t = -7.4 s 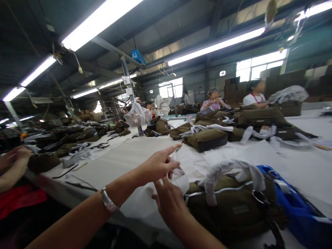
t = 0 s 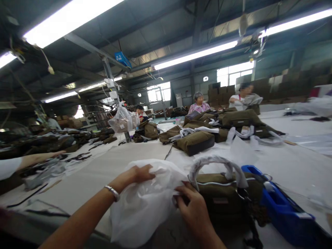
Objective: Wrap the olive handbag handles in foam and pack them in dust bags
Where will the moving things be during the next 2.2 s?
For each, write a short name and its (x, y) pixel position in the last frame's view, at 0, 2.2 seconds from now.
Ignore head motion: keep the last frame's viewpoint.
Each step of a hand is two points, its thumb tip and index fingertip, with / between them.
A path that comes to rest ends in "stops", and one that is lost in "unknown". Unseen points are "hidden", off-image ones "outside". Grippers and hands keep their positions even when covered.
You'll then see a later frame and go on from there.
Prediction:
left hand: (157, 177)/(155, 173) (197, 149)/(190, 157)

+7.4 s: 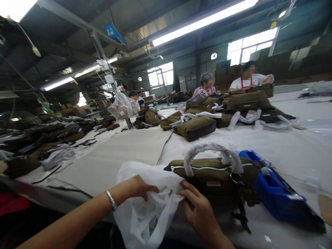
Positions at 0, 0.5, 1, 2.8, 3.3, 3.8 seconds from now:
white plastic bag: (148, 206) (148, 208) (148, 216) hidden (163, 171) (160, 200)
bunch of white foam ties: hidden hidden hidden (168, 94) (211, 143) (211, 143)

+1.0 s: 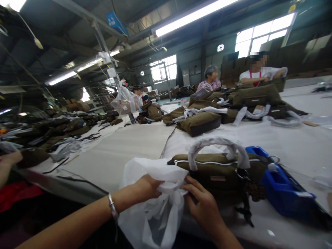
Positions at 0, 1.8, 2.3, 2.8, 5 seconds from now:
white plastic bag: (151, 206) hidden (166, 165) (164, 192) hidden
bunch of white foam ties: hidden (172, 87) (215, 138) stops
left hand: (158, 195)/(166, 183) (200, 70)/(199, 71) unknown

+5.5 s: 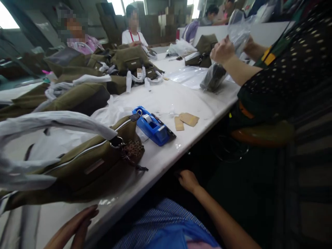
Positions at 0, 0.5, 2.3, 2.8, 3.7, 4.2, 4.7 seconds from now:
olive handbag with wrapped handles: (78, 166) (78, 166) hidden hidden outside outside outside
serrated white foam tie: hidden hidden hidden hidden (36, 200) (37, 239) outside
right hand: (178, 177)/(174, 175) (154, 182)/(149, 178) (104, 142)/(106, 133) (102, 118)/(110, 122) (72, 198)/(94, 178) (68, 217)/(89, 204) outside/(28, 228)

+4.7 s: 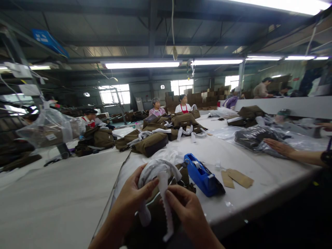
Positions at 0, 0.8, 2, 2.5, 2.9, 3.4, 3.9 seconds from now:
olive handbag with wrapped handles: (158, 211) (159, 212) hidden hidden (166, 193) (159, 213) (160, 215)
serrated white foam tie: (166, 204) (164, 196) hidden hidden (163, 169) (154, 166) (158, 169)
right hand: (166, 193)/(161, 193) (167, 200)/(161, 198) unknown

